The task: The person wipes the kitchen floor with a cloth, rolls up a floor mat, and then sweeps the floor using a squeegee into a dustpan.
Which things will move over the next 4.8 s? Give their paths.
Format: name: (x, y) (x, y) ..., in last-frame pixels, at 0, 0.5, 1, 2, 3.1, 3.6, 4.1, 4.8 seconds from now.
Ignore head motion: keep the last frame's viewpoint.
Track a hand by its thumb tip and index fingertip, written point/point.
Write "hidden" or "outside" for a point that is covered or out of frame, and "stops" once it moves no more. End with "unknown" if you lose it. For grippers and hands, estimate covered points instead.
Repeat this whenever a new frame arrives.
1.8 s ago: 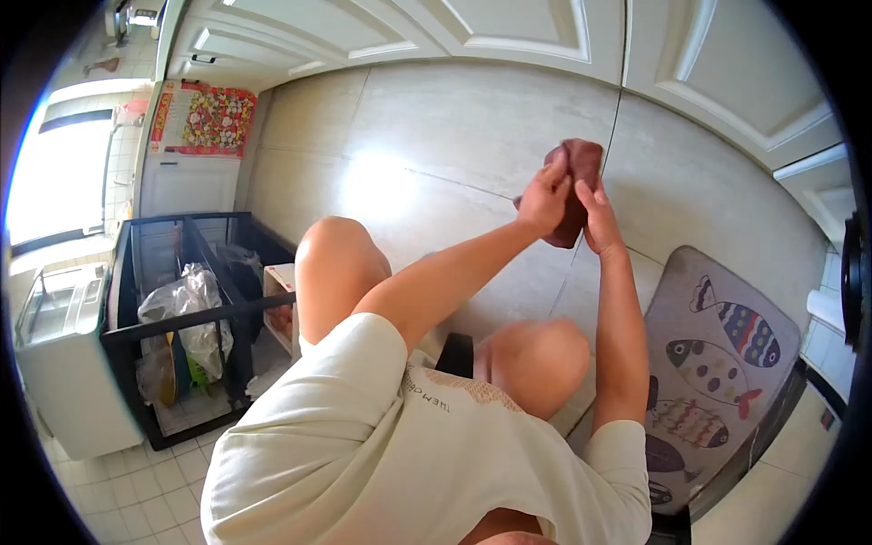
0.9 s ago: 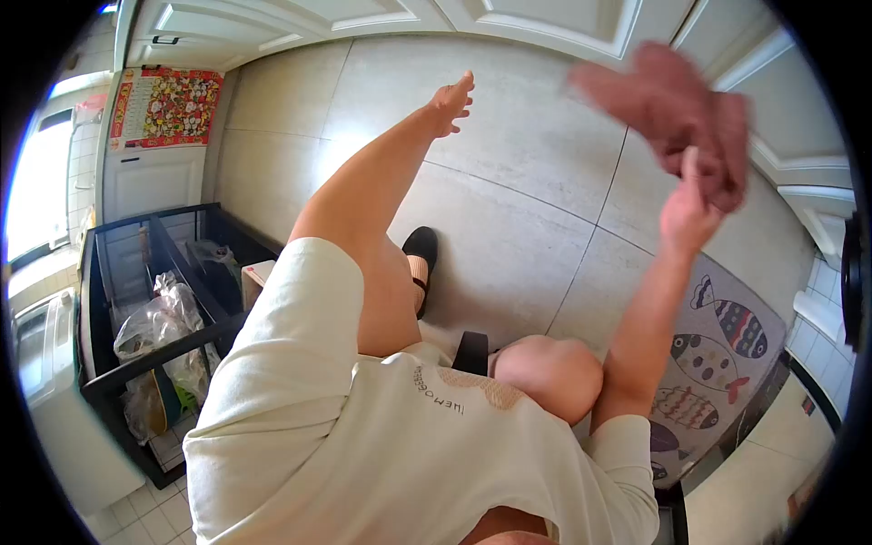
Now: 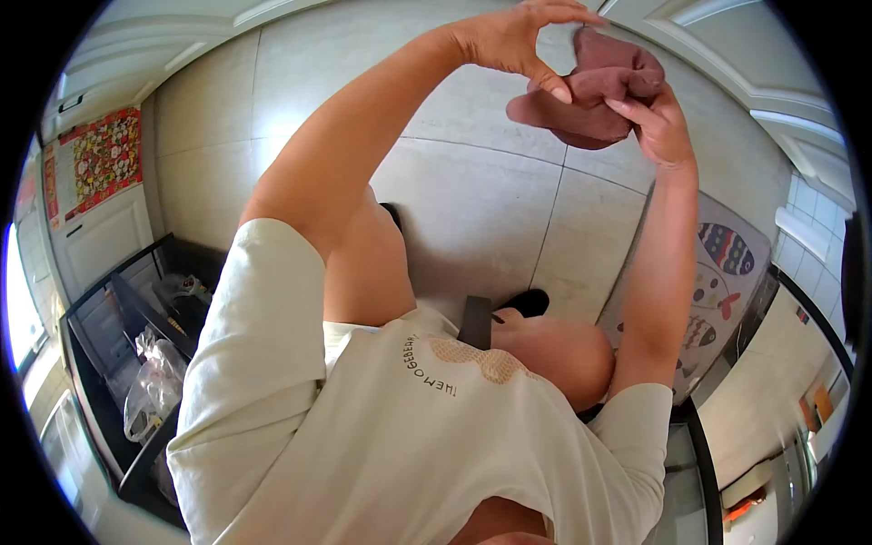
reddish-brown cloth: (593, 95) (500, 69) (503, 118) (494, 113) (548, 72) (492, 167) (691, 261) (664, 293)
left hand: (565, 104)/(599, 4) (473, 25)/(494, 29) (434, 68)/(443, 61) (460, 91)/(488, 80) (319, 50)/(361, 35) outside (460, 85)/(480, 89) (395, 233)/(417, 201)
right hand: (614, 100)/(606, 73) (545, 98)/(534, 77) (534, 91)/(537, 81) (534, 121)/(521, 102) (567, 73)/(562, 66) (516, 162)/(509, 148) (694, 274)/(696, 265) (604, 342)/(630, 317)

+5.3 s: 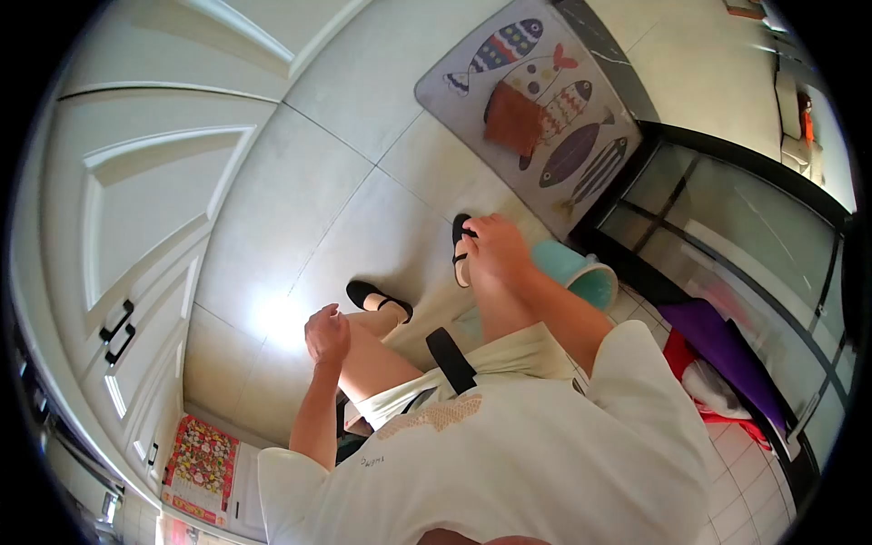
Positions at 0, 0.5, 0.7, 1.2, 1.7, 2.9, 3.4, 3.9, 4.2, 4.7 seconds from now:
mint green long-handled dustpan: hidden hidden hidden hidden hidden (492, 398) (492, 398) (457, 397) (402, 351) (386, 299)
long-handled squeegee broom: hidden hidden hidden hidden hidden (569, 507) (569, 507) (532, 503) outside (621, 490)
left hand: (339, 316)/(335, 307) (377, 392)/(364, 371) (363, 416)/(349, 399) (393, 490)/(378, 477) (461, 479)/(453, 470) (633, 448)/(631, 443) (584, 450)/(585, 434) (557, 481)/(549, 472) (510, 470)/(505, 461) (513, 478)/(497, 467)
right hand: (469, 238)/(470, 228) (556, 294)/(557, 283) (589, 346)/(589, 339) (602, 379)/(597, 370) (624, 335)/(624, 318) (409, 238)/(403, 222) (470, 382)/(457, 363) outside/(560, 536) outside (705, 348)/(675, 315)

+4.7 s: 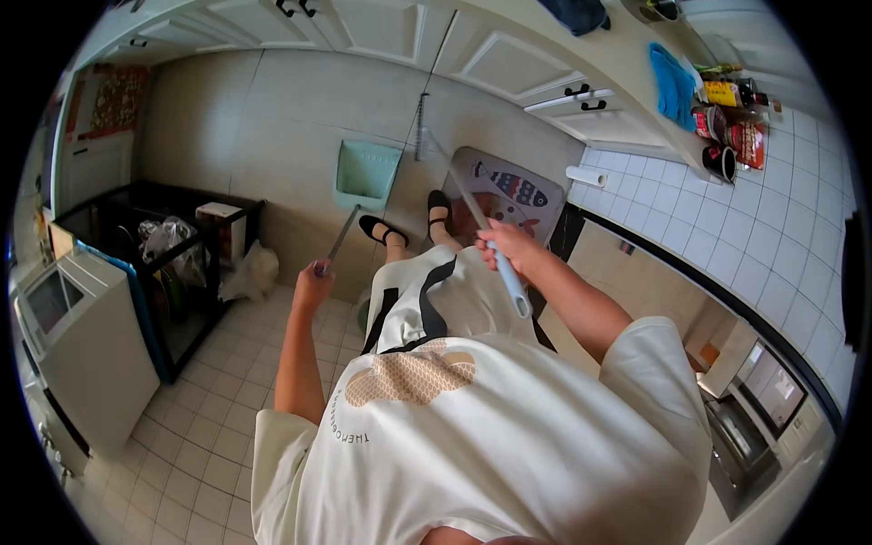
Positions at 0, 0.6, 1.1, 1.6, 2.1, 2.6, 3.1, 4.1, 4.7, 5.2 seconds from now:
mint green long-handled dustpan: (367, 174) (374, 180) (363, 183) (368, 202) (356, 186) (338, 174) (307, 181) (304, 183) stops
long-handled squeegee broom: (458, 184) (560, 189) (562, 173) (502, 150) (467, 142) (488, 147) (384, 172) (395, 201) (368, 218) (365, 218)
left hand: (329, 273)/(326, 264) (330, 282)/(326, 273) (327, 295)/(322, 286) (326, 308)/(323, 298) (323, 306)/(317, 296) (290, 276)/(290, 269) (248, 267)/(249, 264) (240, 265)/(238, 265) (242, 254)/(237, 253) (238, 243)/(233, 245)
right hand: (477, 233)/(475, 224) (541, 223)/(542, 220) (533, 194)/(536, 199) (465, 183)/(480, 179) (461, 213)/(470, 189) (487, 196)/(490, 183) (405, 233)/(412, 216) (450, 279)/(451, 257) (389, 267)/(401, 253) (379, 255)/(392, 247)

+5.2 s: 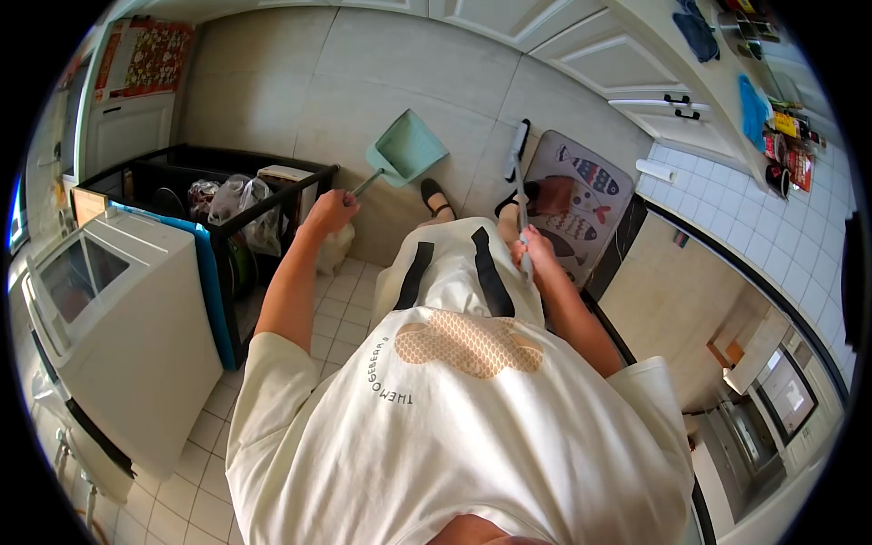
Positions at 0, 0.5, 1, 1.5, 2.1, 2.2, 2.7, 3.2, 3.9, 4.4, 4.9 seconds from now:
mint green long-handled dustpan: (406, 149) (398, 146) (399, 144) (400, 145) (398, 149) (394, 153) (392, 153) (396, 143) (377, 84) (270, 99) (210, 90)
long-handled squeegee broom: (520, 191) (511, 179) (479, 179) (507, 161) (494, 160) (488, 159) (497, 160) (586, 145) (453, 47) (334, 32) (255, 27)
left hand: (357, 204)/(346, 205) (359, 202)/(348, 204) (360, 192)/(352, 197) (358, 189)/(348, 194) (357, 207)/(342, 212) (353, 209)/(342, 215) (362, 212)/(350, 217) (368, 212)/(354, 221) (373, 157)/(368, 171) (287, 143)/(293, 160) (221, 118)/(233, 131)
right hand: (523, 230)/(528, 222) (531, 227)/(534, 216) (504, 227)/(507, 212) (525, 215)/(529, 200) (524, 223)/(523, 200) (513, 219)/(516, 206) (529, 226)/(531, 209) (581, 162)/(580, 168) (447, 81)/(462, 75) (343, 58)/(349, 54) (278, 36)/(282, 27)

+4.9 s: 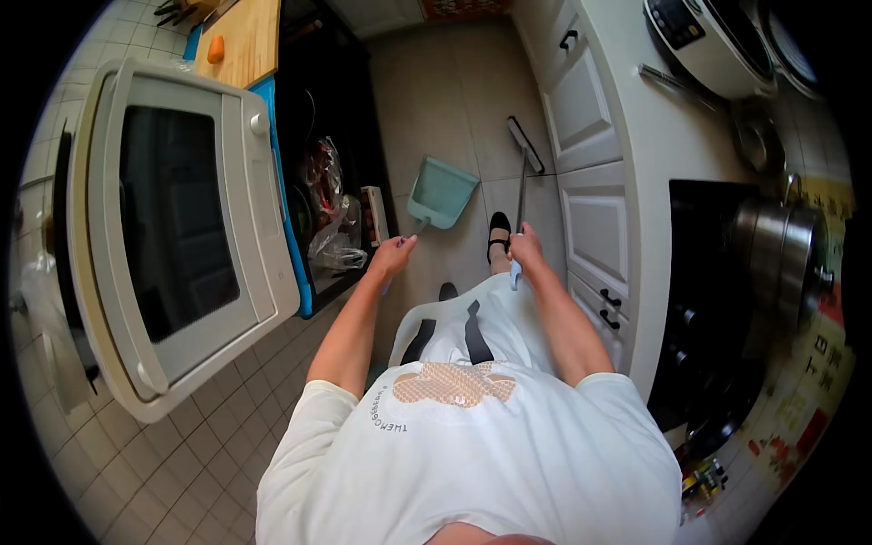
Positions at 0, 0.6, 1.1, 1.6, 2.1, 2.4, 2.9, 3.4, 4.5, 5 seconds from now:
mint green long-handled dustpan: (441, 192) (435, 154) (425, 148) (429, 115) (422, 110) (418, 111) (420, 110) (426, 106) (433, 116) (434, 115)
long-handled squeegee broom: (522, 191) (501, 181) (487, 120) (436, 35) (412, 37) (433, 58) (470, 62) (492, 49) (515, 104) (494, 47)
left hand: (415, 236)/(406, 253) (424, 186)/(419, 202) (421, 189)/(415, 206) (419, 184)/(415, 194) (419, 184)/(413, 192) (419, 183)/(414, 191) (420, 182)/(415, 189) (421, 180)/(415, 187) (421, 188)/(417, 197) (421, 189)/(416, 196)
right hand: (513, 237)/(524, 222) (537, 223)/(536, 211) (520, 178)/(524, 163) (470, 62)/(468, 51) (440, 60)/(437, 51) (488, 87)/(476, 77) (523, 109)/(517, 95) (532, 92)/(529, 80) (539, 162)/(543, 143) (519, 78)/(517, 66)

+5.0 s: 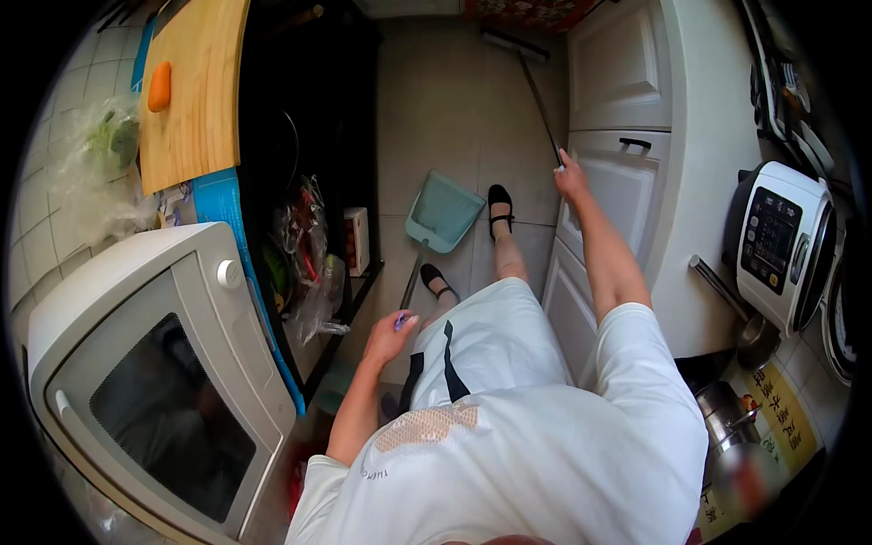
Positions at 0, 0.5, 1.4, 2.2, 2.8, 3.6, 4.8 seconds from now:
mint green long-handled dustpan: (444, 213) (430, 220) (422, 230) (437, 288) (446, 280) (437, 286) (456, 297)
long-handled squeegee broom: (542, 112) (530, 196) (488, 151) (530, 283) (504, 310) (489, 328) (513, 326)
left hand: (415, 322)/(408, 316) (413, 321)/(406, 315) (415, 321)/(407, 314) (410, 330)/(400, 334) (423, 328)/(409, 326) stops
right hand: (558, 169)/(560, 147) (564, 296)/(567, 270) (548, 221)/(537, 194) (538, 354)/(546, 335) (500, 369)/(509, 350) (500, 390)/(507, 370) (492, 379)/(505, 364)

